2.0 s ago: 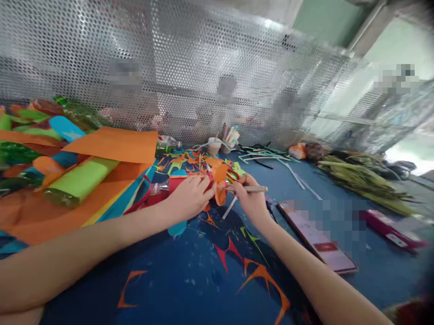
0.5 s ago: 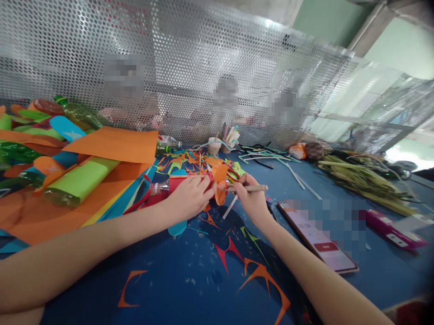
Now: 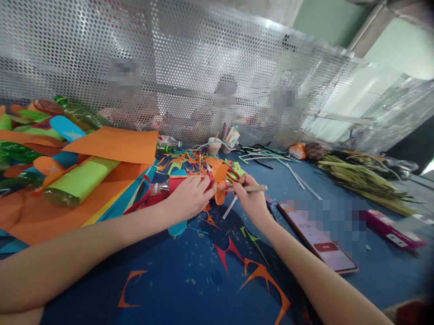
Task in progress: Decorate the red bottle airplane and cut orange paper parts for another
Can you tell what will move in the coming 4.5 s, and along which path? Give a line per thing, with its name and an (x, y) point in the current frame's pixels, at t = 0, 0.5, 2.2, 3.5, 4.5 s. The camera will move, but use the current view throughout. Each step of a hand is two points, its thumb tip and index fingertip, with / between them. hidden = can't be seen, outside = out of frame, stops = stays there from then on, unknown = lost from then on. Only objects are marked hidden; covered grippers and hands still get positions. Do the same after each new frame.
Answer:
red bottle airplane: (190, 184) (190, 184) (192, 190) (193, 166) (210, 165)
grey marker pen: (248, 189) (248, 189) (246, 189) (243, 192) (256, 184)
left hand: (209, 198)/(215, 184) (209, 198)/(215, 184) (193, 185)/(199, 168) (190, 146)/(196, 157) (194, 154)/(192, 157)
right hand: (234, 183)/(242, 190) (235, 183)/(242, 190) (235, 178)/(231, 179) (226, 185)/(229, 183) (244, 172)/(240, 176)

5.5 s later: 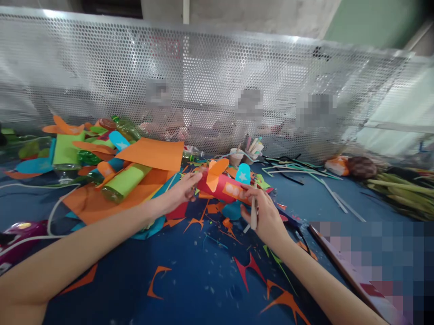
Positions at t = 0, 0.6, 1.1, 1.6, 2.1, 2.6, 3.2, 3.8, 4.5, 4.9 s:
red bottle airplane: (227, 188) (221, 200) (221, 197) (223, 195) stops
grey marker pen: (254, 211) (254, 213) (235, 204) (236, 205) (235, 202) (233, 203) (238, 199) (234, 207) (233, 203) (235, 201)
left hand: (202, 174)/(204, 177) (203, 212)/(200, 188) (206, 213)/(199, 187) (201, 199)/(200, 194) (206, 204)/(203, 190) stops
right hand: (246, 206)/(245, 199) (239, 204)/(243, 202) (220, 192)/(224, 199) (221, 191)/(228, 203) (220, 189)/(229, 200) (219, 193)/(228, 202) (224, 190)/(235, 199) (218, 197)/(228, 206) (219, 192)/(228, 202) (222, 192)/(231, 200)

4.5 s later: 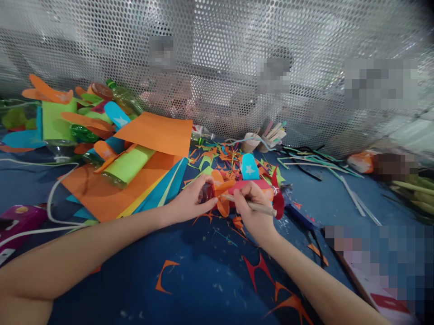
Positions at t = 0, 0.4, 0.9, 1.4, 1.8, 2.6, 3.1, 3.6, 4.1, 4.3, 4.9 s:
right hand: (235, 190)/(245, 202) (238, 190)/(249, 202) (240, 193)/(254, 203) (237, 191)/(248, 203) (233, 190)/(242, 202) (237, 186)/(247, 197) (237, 186)/(247, 197) (237, 186)/(246, 197) (238, 187)/(249, 197) (238, 187)/(248, 198) (236, 187)/(245, 198)

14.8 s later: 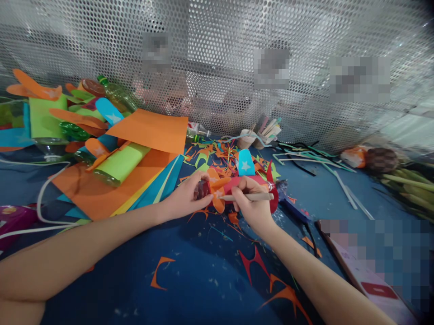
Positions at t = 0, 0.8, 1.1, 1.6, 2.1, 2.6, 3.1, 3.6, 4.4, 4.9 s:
red bottle airplane: (235, 188) (235, 188) (235, 188) (235, 188) (235, 188) (235, 188) (232, 188) (234, 188) (232, 182) (229, 179)
grey marker pen: (248, 197) (248, 197) (248, 196) (248, 196) (256, 194) (250, 195) (285, 187) (293, 181) (286, 176) (283, 187)
left hand: (213, 196)/(212, 185) (213, 196)/(211, 184) (213, 196)/(210, 184) (213, 196)/(211, 184) (211, 194)/(210, 183) (212, 194)/(210, 183) (207, 192)/(207, 180) (207, 194)/(206, 175) (201, 185)/(206, 170) (195, 181)/(198, 164)
right hand: (232, 188)/(242, 196) (234, 187)/(244, 196) (233, 186)/(242, 195) (233, 187)/(242, 195) (241, 182)/(250, 194) (235, 185)/(245, 194) (278, 167)/(274, 183) (291, 162)/(282, 176) (281, 160)/(279, 168) (273, 173)/(269, 179)

